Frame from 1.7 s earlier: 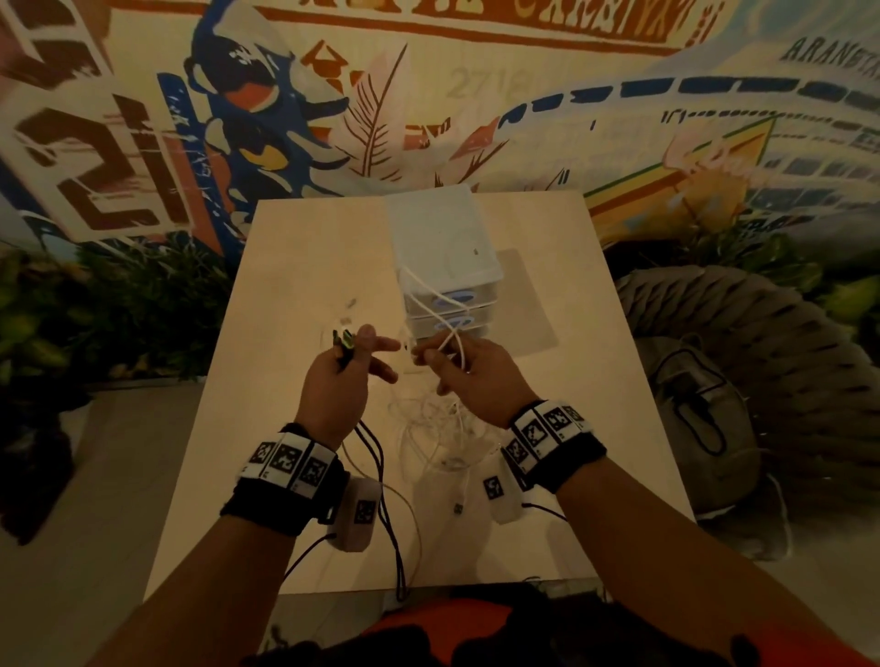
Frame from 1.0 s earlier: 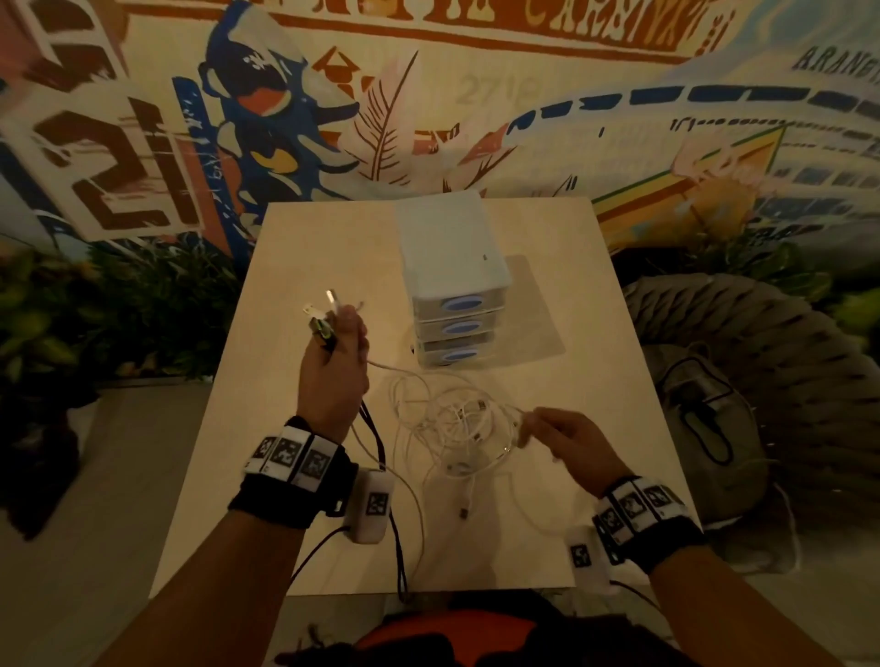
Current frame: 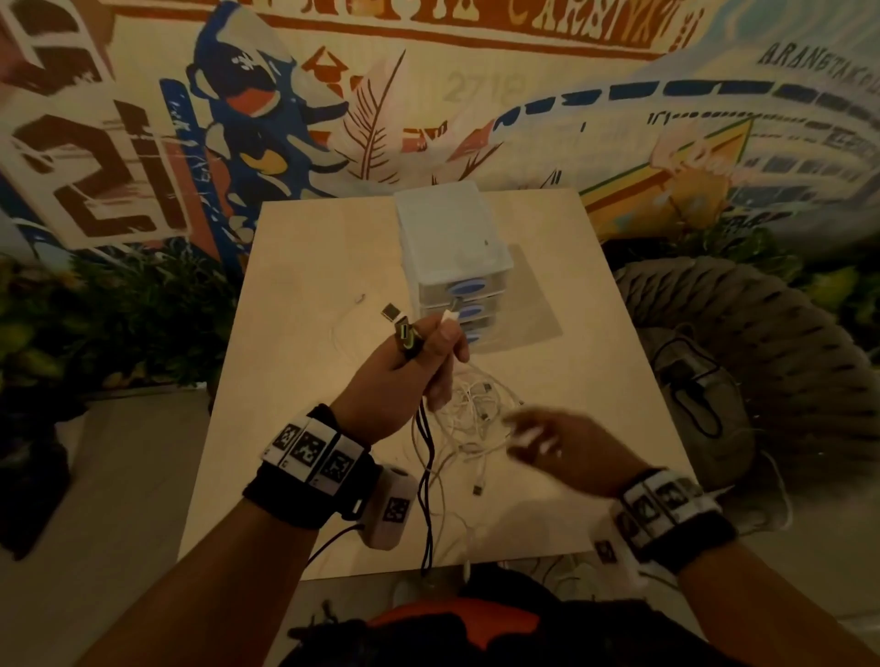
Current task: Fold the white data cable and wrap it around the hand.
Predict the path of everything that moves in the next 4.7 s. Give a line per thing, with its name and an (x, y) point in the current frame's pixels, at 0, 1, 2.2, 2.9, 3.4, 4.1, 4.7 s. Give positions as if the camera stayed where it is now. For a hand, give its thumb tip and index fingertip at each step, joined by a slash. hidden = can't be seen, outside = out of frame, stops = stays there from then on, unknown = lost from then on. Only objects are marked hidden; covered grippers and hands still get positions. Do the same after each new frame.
bundle of black and white cables: (408, 340) (419, 339) (371, 335) (400, 380) (416, 378) (479, 386) (480, 386)
white data cable: hidden hidden hidden (513, 423) (525, 407) (513, 396) (512, 374)
tangle of white cables: (474, 410) (474, 410) (474, 410) (474, 410) (474, 410) (507, 409) (514, 404)
left hand: (447, 321)/(460, 357) (457, 323)/(466, 364) (413, 321)/(409, 369) (427, 368)/(420, 409) (441, 368)/(442, 404) (495, 384)/(505, 372) (503, 379)/(505, 385)
right hand: (506, 452)/(499, 429) (418, 376)/(425, 300) (547, 581)/(552, 570) (517, 419)/(521, 413) (534, 398)/(529, 404) (526, 397)/(521, 401) (529, 369)/(522, 371)

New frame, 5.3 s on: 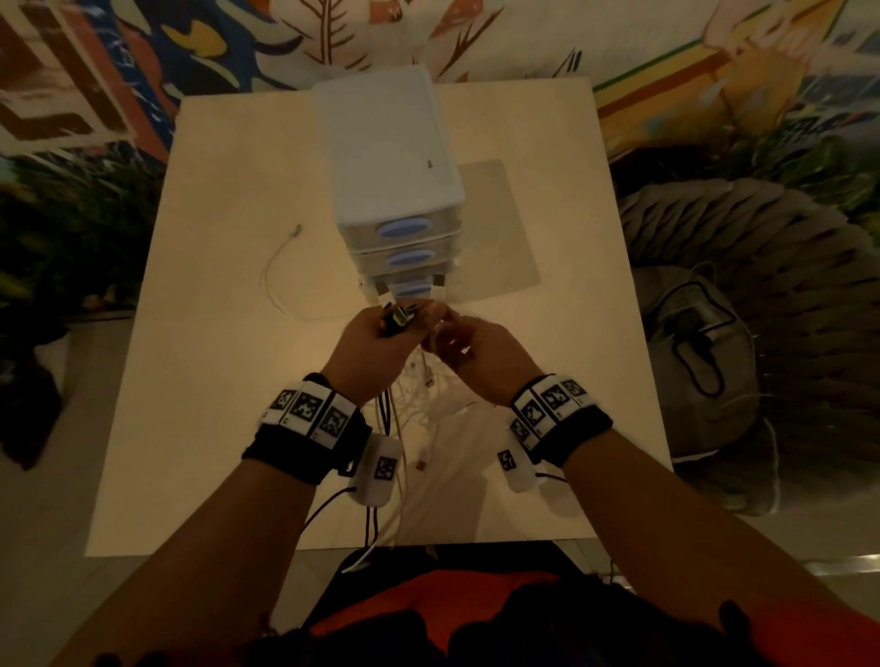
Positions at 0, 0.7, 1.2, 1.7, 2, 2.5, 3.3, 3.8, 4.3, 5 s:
bundle of black and white cables: (396, 319) (418, 344) (402, 327) (379, 305) (359, 291) (392, 306) (402, 335) (414, 337) (425, 335) (407, 349)
white data cable: (432, 319) (498, 285) (451, 277) (431, 318) (430, 298) (461, 257) (460, 228) (451, 231) (444, 239) (465, 293)
tangle of white cables: (429, 378) (458, 365) (453, 368) (430, 365) (433, 355) (440, 356) (443, 362) (444, 359) (454, 367) (462, 353)
left hand: (430, 302)/(445, 309) (444, 341)/(441, 322) (423, 320)/(438, 328) (409, 288)/(425, 301) (393, 271)/(415, 285) (423, 297)/(439, 286) (437, 338)/(428, 341) (434, 349)/(416, 345) (435, 335)/(433, 335) (431, 348)/(433, 343)
right hand: (434, 346)/(429, 349) (497, 290)/(480, 302) (465, 329)/(449, 311) (450, 338)/(449, 342) (465, 328)/(470, 334) (475, 324)/(474, 329) (470, 319)/(483, 315) (450, 326)/(454, 301) (452, 322)/(458, 294) (502, 290)/(497, 292)

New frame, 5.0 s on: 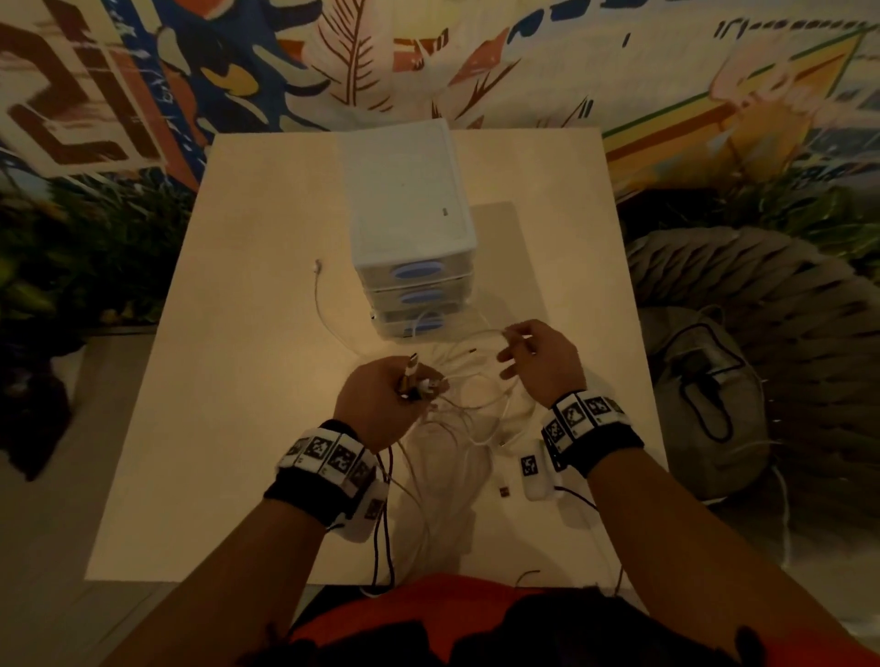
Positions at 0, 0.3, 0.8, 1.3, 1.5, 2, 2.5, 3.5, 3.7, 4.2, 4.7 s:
bundle of black and white cables: (415, 388) (400, 395) (385, 372) (391, 366) (367, 360) (358, 364) (379, 357) (403, 384) (395, 379) stops
white data cable: (474, 334) (453, 387) (459, 359) (446, 361) (450, 362) (468, 299) (424, 293) (488, 286) (493, 283) (471, 295) (444, 314)
tangle of white cables: (470, 399) (454, 409) (454, 409) (454, 409) (454, 409) (454, 409) (425, 434) (447, 412) (446, 410) (443, 410) (434, 410)
left hand: (439, 387)/(441, 383) (436, 396)/(435, 384) (409, 368)/(417, 345) (404, 355)/(419, 353) (385, 339)/(398, 348) (385, 356)/(391, 360) (404, 352)/(410, 362) (436, 397)/(439, 389) (433, 382)/(432, 372) (435, 381)/(432, 388) (430, 370)/(416, 394)
right hand: (511, 331)/(505, 334) (504, 347)/(509, 322) (485, 385)/(477, 384) (469, 369)/(479, 374) (493, 357)/(487, 368) (533, 295)/(551, 304) (404, 393)/(414, 384) (452, 342)/(444, 352) (449, 342)/(443, 350) (438, 355)/(443, 349) (436, 378)/(457, 369)

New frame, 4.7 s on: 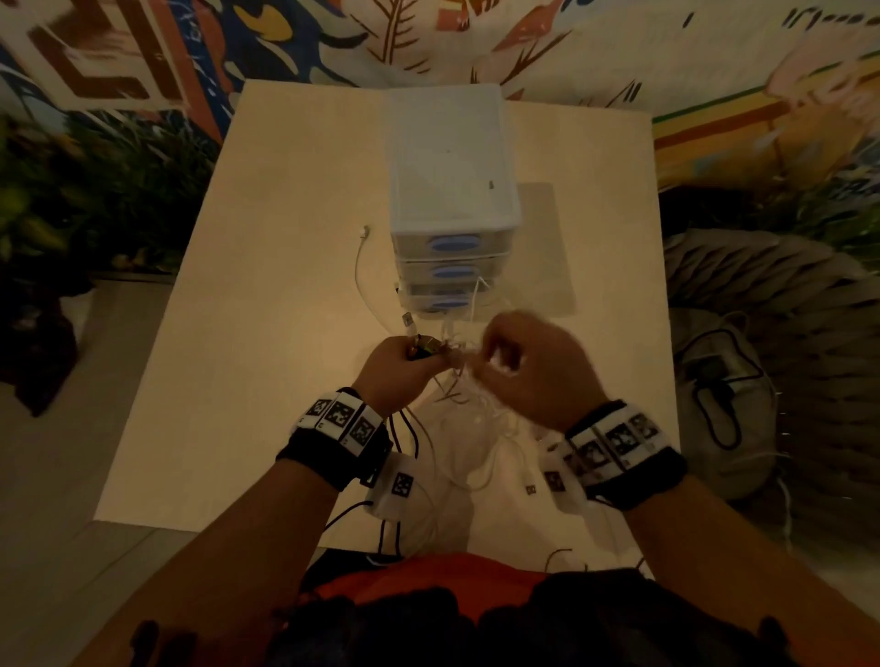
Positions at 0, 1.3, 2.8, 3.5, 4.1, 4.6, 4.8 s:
bundle of black and white cables: (422, 348) (427, 350) (402, 346) (423, 364) (436, 372) (432, 353) (430, 352)
white data cable: (478, 292) (469, 340) (470, 261) (485, 267) (519, 292) (525, 302) (525, 308)
left hand: (456, 348)/(438, 370) (453, 344)/(449, 342) (429, 344)/(442, 345) (457, 364)/(460, 342) (459, 386)/(463, 370) (461, 357)/(453, 372) (462, 359)/(454, 366)
right hand: (467, 356)/(489, 350) (461, 346)/(461, 330) (531, 283)/(542, 257) (466, 326)/(448, 347) (500, 315)/(478, 332) (507, 313)/(489, 327) (512, 314)/(493, 329)

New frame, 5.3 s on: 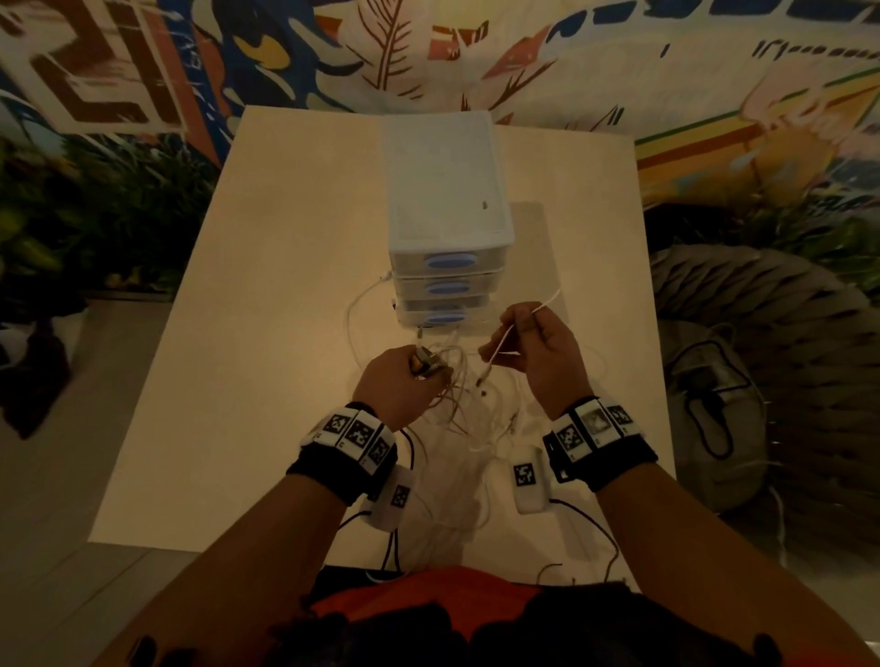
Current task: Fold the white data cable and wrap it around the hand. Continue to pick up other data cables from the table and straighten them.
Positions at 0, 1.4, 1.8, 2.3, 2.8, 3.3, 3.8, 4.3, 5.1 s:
bundle of black and white cables: (425, 363) (337, 334) (366, 352) (424, 369) (297, 342) (426, 373) (438, 372) (433, 357) (327, 331)
white data cable: (512, 327) (439, 268) (433, 259) (473, 282) (461, 267) (484, 276) (469, 321) (518, 281) (411, 284)
tangle of white cables: (465, 395) (472, 417) (472, 417) (472, 417) (472, 417) (472, 417) (472, 417) (472, 417) (446, 409)
left hand: (449, 368)/(439, 375) (369, 308)/(389, 310) (412, 337)/(412, 335) (461, 369)/(457, 370) (326, 327)/(344, 331) (468, 379)/(466, 367) (474, 374)/(459, 381) (481, 369)/(479, 344) (381, 305)/(385, 298)
right hand: (522, 313)/(504, 323) (518, 363)/(521, 374) (522, 294)/(512, 312) (460, 304)/(460, 313) (594, 301)/(572, 305) (474, 292)/(465, 280) (471, 349)/(463, 355) (519, 273)/(507, 292) (445, 372)/(444, 370)

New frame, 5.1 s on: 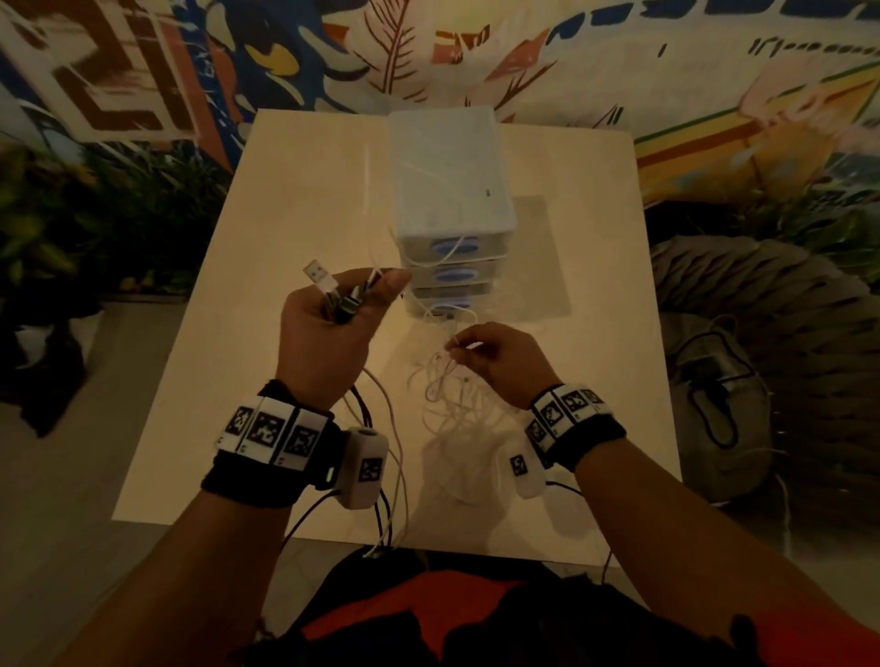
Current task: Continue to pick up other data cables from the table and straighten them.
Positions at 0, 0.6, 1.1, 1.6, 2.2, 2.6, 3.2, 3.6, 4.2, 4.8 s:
bundle of black and white cables: (342, 303) (271, 278) (250, 275) (315, 298) (164, 248) (93, 197) (228, 317) (312, 330) (306, 248) (239, 207)
white data cable: (419, 264) (294, 212) (248, 203) (342, 230) (466, 323) (386, 234) (428, 515) (514, 515) (477, 518) (354, 345)
tangle of white cables: (454, 385) (449, 385) (454, 419) stops
left hand: (393, 278)/(396, 272) (327, 218)/(346, 216) (301, 211)/(312, 204) (387, 258)/(407, 250) (209, 183)/(257, 200) (143, 134)/(220, 172) (337, 291)/(364, 370) (392, 332)/(397, 346) (348, 200)/(428, 248) (295, 146)/(335, 258)
right hand: (452, 353)/(451, 350) (467, 367)/(466, 364) (470, 358)/(458, 394) (406, 325)/(415, 274) (733, 418)/(714, 454) (671, 583)/(665, 601) (320, 276)/(336, 250) (462, 321)/(478, 358) (500, 271)/(423, 285) (386, 374)/(406, 432)

